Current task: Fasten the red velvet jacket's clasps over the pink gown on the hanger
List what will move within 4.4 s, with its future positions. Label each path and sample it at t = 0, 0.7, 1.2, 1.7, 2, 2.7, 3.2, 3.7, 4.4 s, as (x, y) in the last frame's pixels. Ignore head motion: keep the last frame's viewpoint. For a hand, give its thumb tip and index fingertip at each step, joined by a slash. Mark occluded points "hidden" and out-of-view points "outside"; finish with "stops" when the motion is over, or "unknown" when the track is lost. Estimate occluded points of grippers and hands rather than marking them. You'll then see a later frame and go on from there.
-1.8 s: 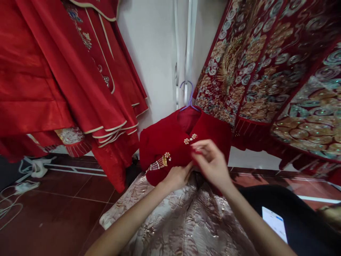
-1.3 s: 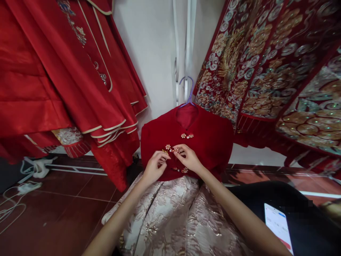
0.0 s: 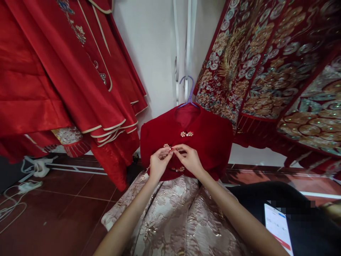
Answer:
left hand: (172, 152)/(170, 148) (171, 151)/(170, 148) (169, 155)/(167, 152) (177, 177)/(178, 169) (175, 179)/(176, 171) (176, 175)/(174, 169) (174, 173)/(173, 169) (170, 173)/(168, 170) (174, 173)/(173, 173)
right hand: (176, 151)/(173, 148) (174, 149)/(172, 146) (178, 151)/(175, 149) (184, 171)/(183, 169) (181, 172)/(183, 171) (180, 171)/(180, 169) (178, 169)/(177, 168) (186, 161)/(184, 161) (179, 171)/(177, 170)

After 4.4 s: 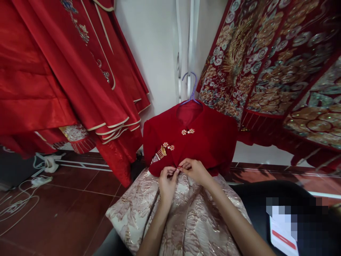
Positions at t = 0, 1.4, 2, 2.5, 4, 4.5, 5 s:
red velvet jacket: (190, 141) (192, 143) (194, 143) (192, 122) (197, 148) stops
pink brocade gown: (184, 215) (184, 215) (184, 215) (184, 215) (185, 197) (185, 196) (184, 205)
left hand: (177, 170)/(175, 170) (186, 138)/(189, 133) (190, 133)/(192, 132) (165, 127)/(163, 130) (158, 116)/(158, 122) (149, 119)/(151, 122) (177, 143)/(174, 144)
right hand: (181, 168)/(179, 167) (197, 180)/(195, 180) (198, 140)/(197, 134) (214, 122)/(218, 116) unknown

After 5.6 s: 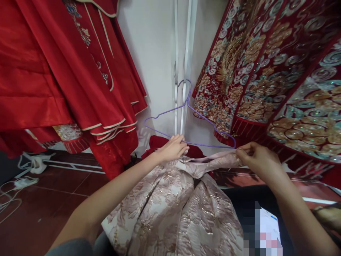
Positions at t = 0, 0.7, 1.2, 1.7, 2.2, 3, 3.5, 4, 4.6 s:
red velvet jacket: (191, 151) (191, 151) (191, 151) (191, 151) (191, 151) (184, 147) (183, 144) (185, 137) (187, 131)
pink brocade gown: (178, 206) (179, 205) (177, 200) (175, 198) stops
left hand: (189, 148)/(185, 151) (190, 148)/(186, 150) (186, 138)/(185, 143) (137, 130)/(139, 131) (148, 118)/(150, 119) (151, 155)/(148, 151) (151, 136)/(148, 137) (146, 120)/(145, 119) (137, 115)/(136, 114)
right hand: (239, 151)/(241, 153) (245, 145)/(247, 145) (207, 117)/(206, 116) (210, 116)/(209, 116) (210, 118)/(207, 119) unknown

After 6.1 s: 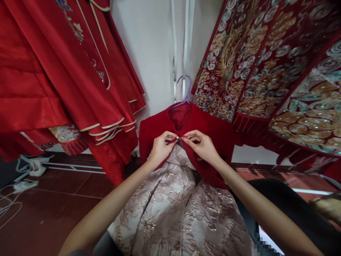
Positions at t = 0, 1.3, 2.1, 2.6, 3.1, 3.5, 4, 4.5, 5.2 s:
red velvet jacket: (186, 135) (186, 139) stops
left hand: (177, 140)/(176, 138) (183, 140)/(183, 141) (183, 139)/(184, 135) (163, 168)/(160, 169) (193, 170)/(196, 166) (178, 167)/(180, 167) (168, 151)/(166, 150) stops
right hand: (185, 139)/(185, 137) (186, 137)/(188, 133) (186, 142)/(190, 130) (209, 157)/(208, 152) (175, 160)/(182, 157) (172, 154)/(178, 150) (173, 154)/(176, 150) (172, 152)/(172, 151) (172, 151)/(170, 151)

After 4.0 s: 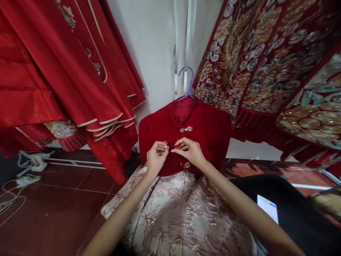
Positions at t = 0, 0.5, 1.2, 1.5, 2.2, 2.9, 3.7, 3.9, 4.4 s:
left hand: (169, 148)/(166, 147) (169, 149)/(167, 145) (169, 148)/(167, 145) (168, 148)/(167, 145) (171, 167)/(173, 165) (176, 168)/(173, 164) (176, 166)/(176, 165) stops
right hand: (173, 151)/(176, 147) (172, 148)/(173, 148) (172, 147)/(171, 147) (172, 146)/(170, 144) (187, 155)/(186, 156) (180, 167)/(181, 166) (179, 161)/(180, 160) (182, 157)/(183, 156) (182, 158)/(183, 157)

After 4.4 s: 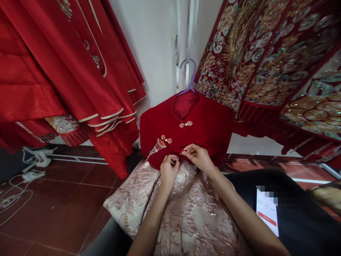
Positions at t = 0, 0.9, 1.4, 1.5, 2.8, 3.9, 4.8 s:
red velvet jacket: (187, 132) (187, 132) (187, 132) (187, 132) (186, 133) (187, 134) (187, 114)
pink brocade gown: (180, 208) (180, 208) (180, 208) (180, 208) (180, 208) (180, 208) (180, 187)
left hand: (177, 160)/(178, 159) (178, 160)/(178, 157) (176, 160)/(172, 156) (176, 160)/(173, 157) (169, 141)/(168, 140) (194, 126)/(191, 127) (155, 111)/(150, 112)
right hand: (183, 152)/(184, 151) (180, 156)/(180, 156) (186, 150)/(185, 149) (187, 150)/(186, 150) (189, 165)/(189, 162) (197, 130)/(196, 121) (217, 115)/(217, 110)

